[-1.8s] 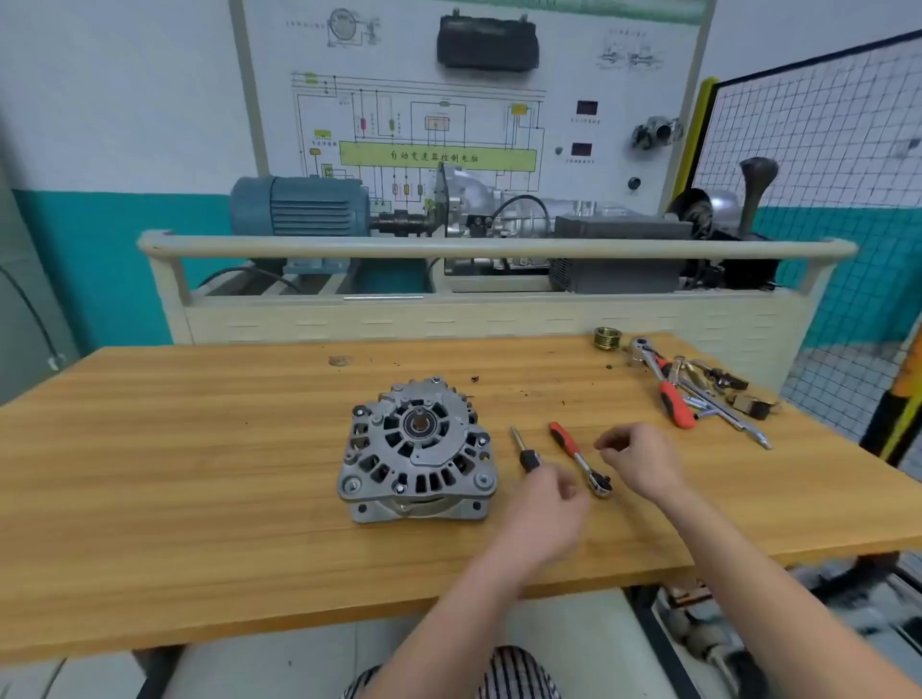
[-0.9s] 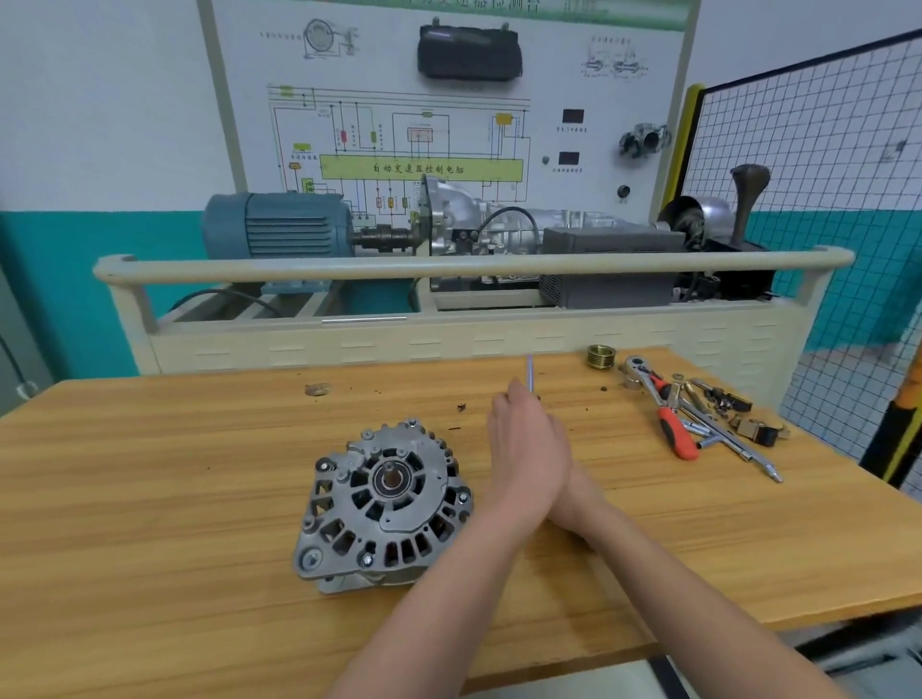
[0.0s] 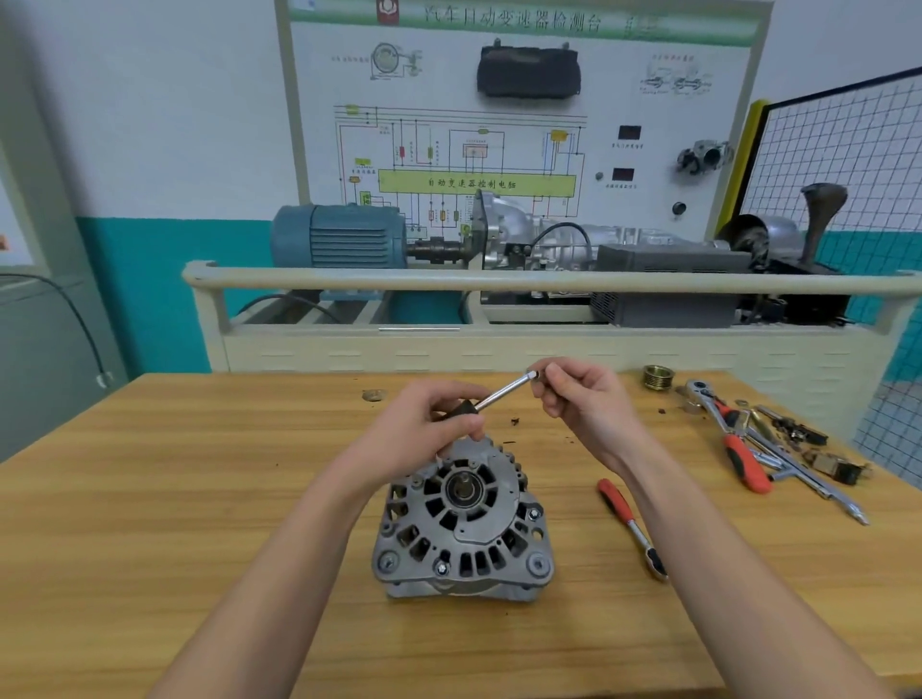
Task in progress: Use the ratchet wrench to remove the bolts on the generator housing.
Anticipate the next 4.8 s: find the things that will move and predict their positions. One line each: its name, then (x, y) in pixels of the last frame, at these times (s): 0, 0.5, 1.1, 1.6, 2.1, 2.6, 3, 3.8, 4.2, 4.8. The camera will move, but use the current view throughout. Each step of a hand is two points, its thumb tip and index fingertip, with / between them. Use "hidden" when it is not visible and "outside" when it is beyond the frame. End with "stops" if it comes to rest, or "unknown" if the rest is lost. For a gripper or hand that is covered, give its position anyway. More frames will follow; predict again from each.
red-handled ratchet wrench: (634, 529) (634, 529) (634, 529) (634, 529) (634, 529) (634, 529) (620, 523) (454, 373) (433, 337) (504, 399)
black-handled socket driver: (471, 408) (456, 409) (457, 408) (463, 413) (475, 407) (456, 418) (445, 411) (432, 369) (420, 345) (433, 358)
small metal socket: (539, 373) (519, 408) (526, 370) (519, 379) (519, 373) (505, 376) (478, 360) (405, 277) (380, 283) hidden
left hand: (482, 414)/(500, 390) (467, 416)/(485, 388) (469, 416)/(485, 388) (476, 415)/(488, 385) (484, 402)/(485, 387) (469, 418)/(468, 389) (443, 416)/(451, 378) (480, 365)/(480, 342) (483, 326)/(461, 327) (453, 388)/(442, 344)
right hand: (542, 371)/(523, 370) (519, 405)/(502, 400) (531, 355)/(518, 369) (525, 358)/(508, 370) (527, 355)/(509, 366) (571, 415)/(588, 419) (599, 501)/(613, 485) (467, 367)/(458, 372) (448, 357)/(449, 324) (512, 294)/(471, 336)

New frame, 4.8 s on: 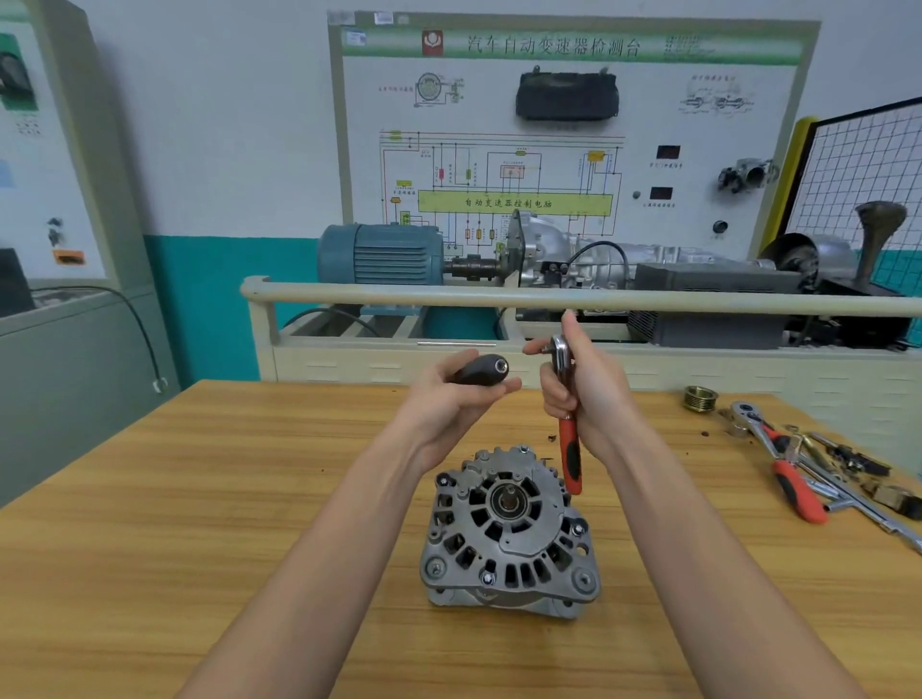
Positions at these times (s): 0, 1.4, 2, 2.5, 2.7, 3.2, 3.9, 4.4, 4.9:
red-handled ratchet wrench: (566, 411) (563, 406) (489, 327) (447, 378) (455, 389) (482, 436) (486, 581) (510, 571) hidden
black-handled socket driver: (480, 372) (499, 374) (415, 346) (420, 398) (441, 406) (452, 429) (443, 484) (442, 458) (478, 477)
small metal socket: hidden hidden (418, 436) (455, 493) (479, 509) (467, 530) hidden hidden hidden
silver generator housing: (509, 532) (509, 532) (509, 532) (506, 532) (506, 532) (493, 512) (501, 510) (493, 512) (493, 512)
left hand: (501, 401)/(489, 359) (524, 388)/(493, 385) (458, 320)/(441, 342) (449, 366)/(446, 381) (483, 379)/(472, 385) (485, 406)/(497, 419) (491, 458)/(473, 491) (470, 435)/(463, 464) (527, 465)/(505, 498)
right hand: (561, 312)/(519, 352) (535, 336)/(510, 343) (563, 312)/(507, 367) (456, 515)/(473, 441) (455, 510)/(473, 437) (465, 456)/(465, 435) (462, 464)/(460, 422) (461, 551)/(468, 412) (644, 374)/(660, 439)

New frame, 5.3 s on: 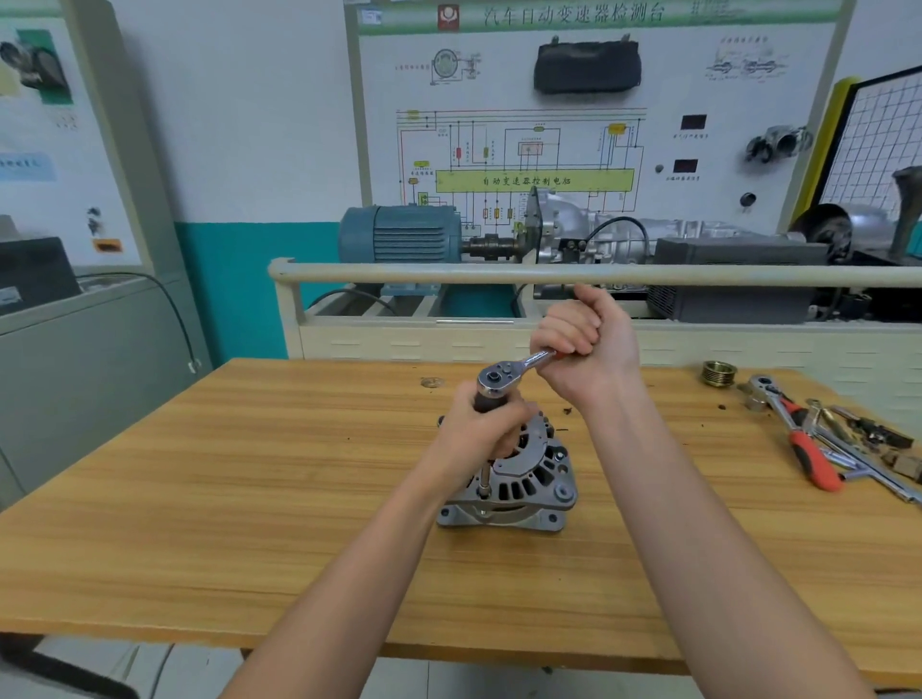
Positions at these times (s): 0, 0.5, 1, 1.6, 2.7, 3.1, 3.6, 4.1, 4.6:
red-handled ratchet wrench: (550, 353) (533, 410) (559, 361) (567, 362) (528, 369) (545, 346) (511, 355) (528, 351) (528, 343)
black-handled socket driver: (487, 421) (462, 426) (492, 419) (503, 415) (469, 389) (491, 387) (460, 395) (468, 389) (475, 389)
small metal socket: (484, 491) hidden hidden hidden hidden (476, 457) (472, 452) stops
silver generator housing: (509, 467) (509, 467) (509, 467) (494, 453) (495, 435) stops
left hand: (539, 407)/(511, 430) (501, 412)/(481, 425) (543, 419)/(512, 438) (537, 418)/(511, 437) (506, 380)/(489, 395) (539, 385)/(509, 398) (501, 374)/(478, 389) (503, 361)/(488, 384) (518, 379)/(497, 400)
right hand: (569, 290)/(600, 327) (603, 371)/(621, 442) (629, 294)/(562, 315) (515, 418)/(507, 414) (580, 326)/(596, 378) (566, 292)/(593, 325) (558, 303)/(571, 355) (572, 304)/(577, 352) (557, 290)/(580, 329)

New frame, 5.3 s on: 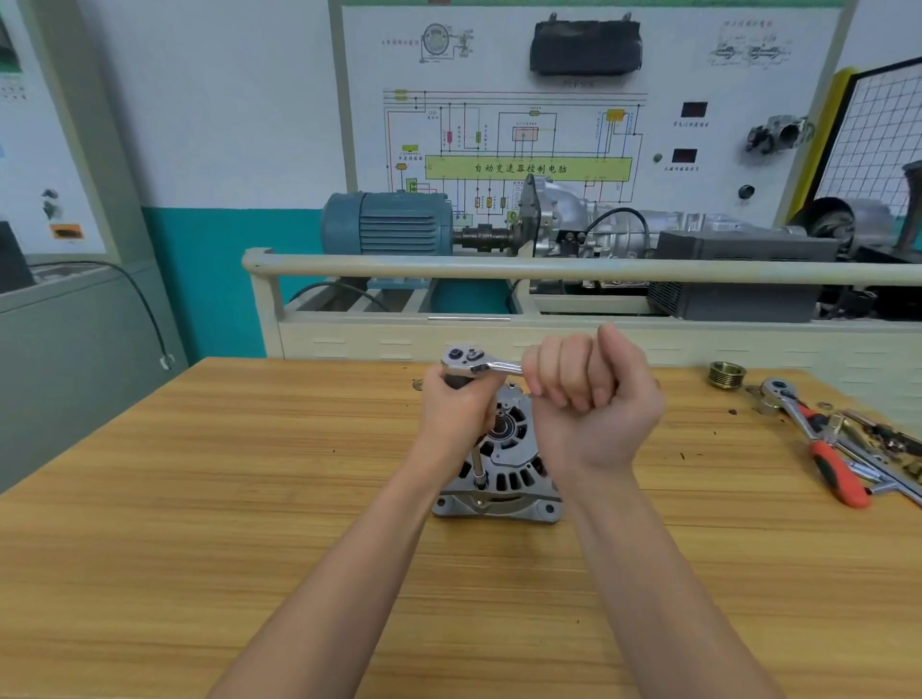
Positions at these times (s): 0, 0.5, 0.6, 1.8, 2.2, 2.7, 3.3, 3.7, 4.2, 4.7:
red-handled ratchet wrench: (529, 370) (528, 359) (528, 374) (552, 353) (541, 383) (552, 362) (554, 361) (538, 357) (537, 366) (530, 357)
black-handled socket driver: (465, 406) (465, 414) (463, 410) (488, 407) (468, 390) (479, 399) (481, 399) (478, 410) (470, 396) (461, 391)
left hand: (506, 373)/(485, 400) (506, 378)/(484, 403) (498, 379)/(478, 392) (544, 401)/(513, 424) (503, 381)/(483, 395) (519, 376)/(494, 397) (523, 383)/(503, 397) (531, 405)/(505, 426) (504, 394)/(487, 406) (494, 379)/(488, 402)
right hand: (581, 328)/(607, 400) (583, 288)/(603, 353) (596, 318)/(601, 399) (578, 286)/(612, 338) (619, 336)/(621, 414) (608, 304)/(628, 362) (618, 308)/(636, 368) (577, 286)/(611, 341) (600, 300)/(620, 365) (575, 292)/(595, 333)

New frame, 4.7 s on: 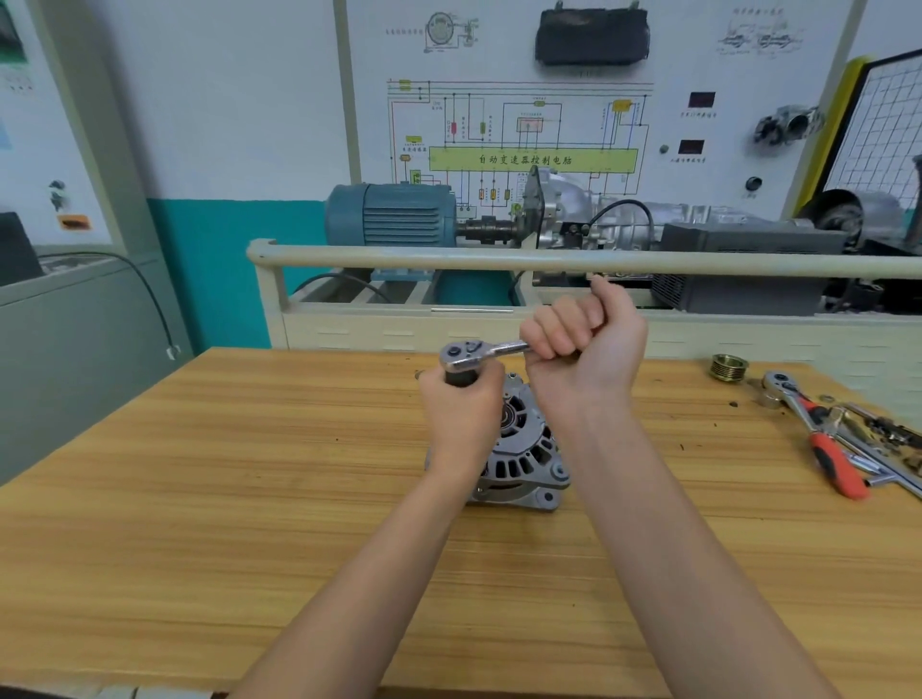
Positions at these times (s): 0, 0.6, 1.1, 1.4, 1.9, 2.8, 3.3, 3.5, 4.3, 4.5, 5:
red-handled ratchet wrench: (529, 346) (512, 323) (538, 320) (553, 337) (552, 336) (534, 327) (519, 331) (519, 323) (543, 337) stops
black-handled socket driver: (461, 379) (482, 400) (506, 388) (496, 391) (490, 407) (504, 402) (492, 413) (491, 398) (488, 393) (487, 403) (494, 405)
left hand: (493, 368)/(487, 390) (546, 405)/(508, 421) (543, 395)/(519, 405) (528, 398)/(507, 391) (546, 411)/(522, 424) (538, 421)/(516, 426) (535, 432)/(509, 444) (525, 412)/(502, 420) (526, 395)/(504, 405) (533, 418)/(507, 414) (532, 416)/(510, 415)
right hand: (574, 281)/(593, 321) (508, 251)/(516, 279) (550, 262)/(547, 283) (573, 275)/(581, 313) (558, 277)/(589, 327) (516, 270)/(565, 305) (499, 275)/(547, 307) (503, 268)/(548, 300) (548, 278)/(575, 319) stops

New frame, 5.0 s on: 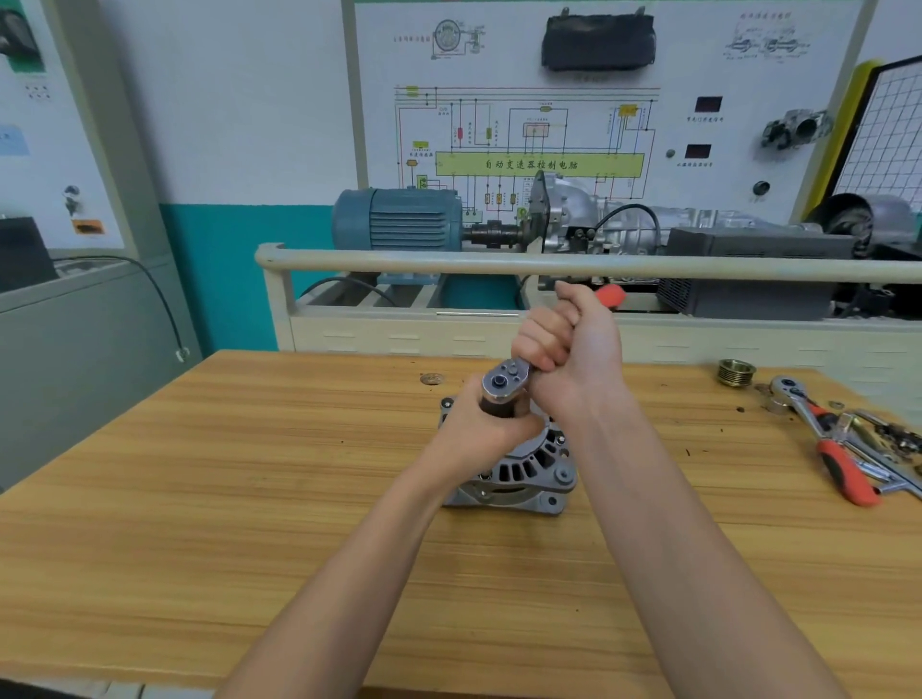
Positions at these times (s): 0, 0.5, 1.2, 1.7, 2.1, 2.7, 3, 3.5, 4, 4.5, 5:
red-handled ratchet wrench: (549, 344) (552, 344) (515, 337) (517, 336) (513, 343) (533, 327) (516, 344) (513, 337) (505, 335) (514, 340) (512, 342)
black-handled socket driver: (497, 408) (508, 409) (508, 420) (504, 414) (510, 428) (493, 395) (502, 428) (495, 417) (488, 415) (513, 426) (513, 424)
left hand: (536, 419)/(513, 419) (545, 421)/(518, 427) (547, 436)/(523, 444) (555, 422)/(522, 429) (553, 453)/(520, 449) (534, 398)/(510, 407) (553, 451)/(520, 453) (549, 439)/(514, 449) (535, 434)/(508, 448) (539, 447)/(519, 451) (554, 451)/(520, 453)
right hand: (547, 285)/(575, 322) (542, 281)/(577, 314) (479, 278)/(530, 308) (485, 277)/(534, 306) (475, 284)/(529, 312) (518, 271)/(552, 301) (481, 283)/(534, 311) (484, 281)/(534, 307) (473, 278)/(521, 303) (472, 283)/(526, 308) (468, 284)/(523, 309)

